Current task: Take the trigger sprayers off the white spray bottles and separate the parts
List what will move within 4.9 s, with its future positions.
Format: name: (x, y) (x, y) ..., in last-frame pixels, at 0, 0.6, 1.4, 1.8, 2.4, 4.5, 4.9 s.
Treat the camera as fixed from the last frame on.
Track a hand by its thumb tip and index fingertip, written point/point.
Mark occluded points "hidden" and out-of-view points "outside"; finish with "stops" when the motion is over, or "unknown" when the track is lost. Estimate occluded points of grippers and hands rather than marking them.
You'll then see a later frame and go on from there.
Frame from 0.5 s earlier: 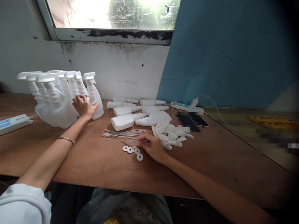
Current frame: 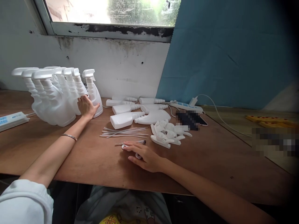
white spray bottle: (95, 100) (98, 100) (116, 115) (114, 125) (97, 118) (126, 92) (126, 92)
white trigger sprayer: (88, 73) (99, 72) (151, 138) (145, 151) (146, 168) (147, 109) (144, 108)
thin plastic dip tube: hidden hidden hidden hidden (123, 141) (101, 114) (110, 114)
left hand: (99, 104)/(88, 97) (103, 106)/(93, 99) (112, 121)/(119, 118) (110, 126)/(119, 122) (81, 115)/(94, 113) (132, 134)/(137, 136) (135, 127)/(135, 135)
right hand: (131, 157)/(124, 150) (138, 146)/(134, 142) (140, 138)/(143, 135) (138, 148)/(137, 149) (139, 178)/(143, 180) (147, 146)/(143, 152) (142, 141)/(143, 145)

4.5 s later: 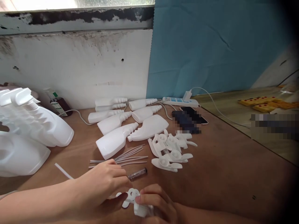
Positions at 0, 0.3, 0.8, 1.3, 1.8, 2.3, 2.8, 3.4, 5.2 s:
clear-handled screwdriver: (135, 175) (135, 175) (135, 175) (135, 175) (135, 175) (130, 177) (151, 200) (151, 174) (142, 179)
white trigger sprayer: (142, 207) (143, 197) (147, 194) (150, 190) (136, 194) (112, 170) (126, 169) (131, 172) (132, 176)
thin plastic dip tube: (68, 175) (87, 161) (75, 175) (106, 157) hidden hidden hidden hidden hidden
left hand: (125, 195)/(133, 195) (126, 184)/(130, 190) (108, 178)/(112, 190) (133, 149)/(137, 148) (138, 204)/(146, 179) (113, 175)/(114, 165) (127, 174)/(128, 167) (133, 178)/(135, 172) (128, 179)/(133, 169)
right hand: outside/(147, 222) (141, 201)/(145, 206) unknown

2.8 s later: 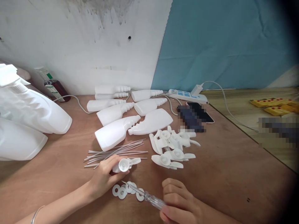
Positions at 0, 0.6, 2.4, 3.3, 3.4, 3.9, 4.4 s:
clear-handled screwdriver: (149, 198) (149, 175) (135, 170) (139, 151) (139, 150) (137, 161) (137, 155)
white trigger sprayer: (125, 164) (131, 167) (131, 171) (129, 165) stops
left hand: (126, 169)/(127, 162) (132, 173)/(134, 167) (127, 174)/(133, 165) (128, 169)/(131, 164) stops
right hand: (165, 209)/(160, 210) (153, 182)/(155, 181) (137, 170)/(143, 180) (143, 150)/(144, 151) (143, 149)/(145, 150) (139, 166)/(143, 169) (141, 155)/(144, 159)

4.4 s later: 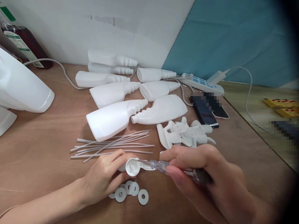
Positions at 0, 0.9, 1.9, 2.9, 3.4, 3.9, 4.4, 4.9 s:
clear-handled screwdriver: (164, 167) hidden (156, 187) (164, 163) (165, 161) (165, 159) (165, 157) (163, 151)

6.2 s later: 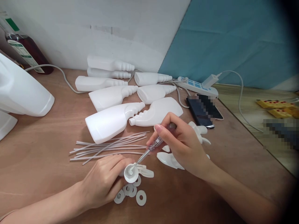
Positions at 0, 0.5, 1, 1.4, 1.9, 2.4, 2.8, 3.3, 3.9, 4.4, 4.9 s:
clear-handled screwdriver: (155, 144) (148, 180) (139, 223) (132, 211) (143, 198) hidden hidden hidden (160, 204) stops
white trigger sprayer: (133, 172) (127, 165) (119, 146) (157, 173) (171, 171) stops
white spray bottle: (27, 91) (27, 91) (27, 91) (27, 91) (27, 91) (27, 91) outside outside (70, 163) hidden (85, 168)
left hand: (125, 173)/(135, 167) (127, 170)/(131, 163) (127, 153)/(131, 143) (167, 183)/(173, 177) (176, 182)/(178, 164) (62, 144)/(63, 137) (20, 92)/outside (36, 96)/outside (82, 155)/(86, 152) (81, 186)/(89, 181) (70, 157)/(77, 152)
right hand: (157, 126)/(166, 134) (150, 182)/(159, 196) (149, 218)/outside (139, 221)/(132, 223) (154, 209)/(145, 207) (167, 190)/(148, 178) (162, 189)/(143, 179) (154, 222)/(147, 216) unknown

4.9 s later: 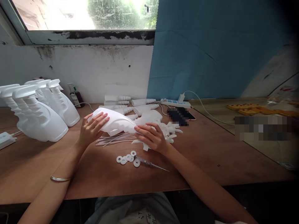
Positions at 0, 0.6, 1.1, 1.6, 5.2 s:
white spray bottle: (112, 121) (117, 122) (118, 97) (117, 103) (117, 103)
white trigger sprayer with dip tube: (145, 134) (158, 128) (193, 119) (147, 142) (130, 151)
left hand: (105, 127)/(110, 118) (107, 125)/(110, 115) (112, 101)/(113, 95) (112, 105)/(110, 98) (101, 117)/(98, 117)
right hand: (138, 135)/(136, 138) (147, 134)/(149, 138) (185, 119)/(189, 120) (147, 142)/(144, 141) unknown

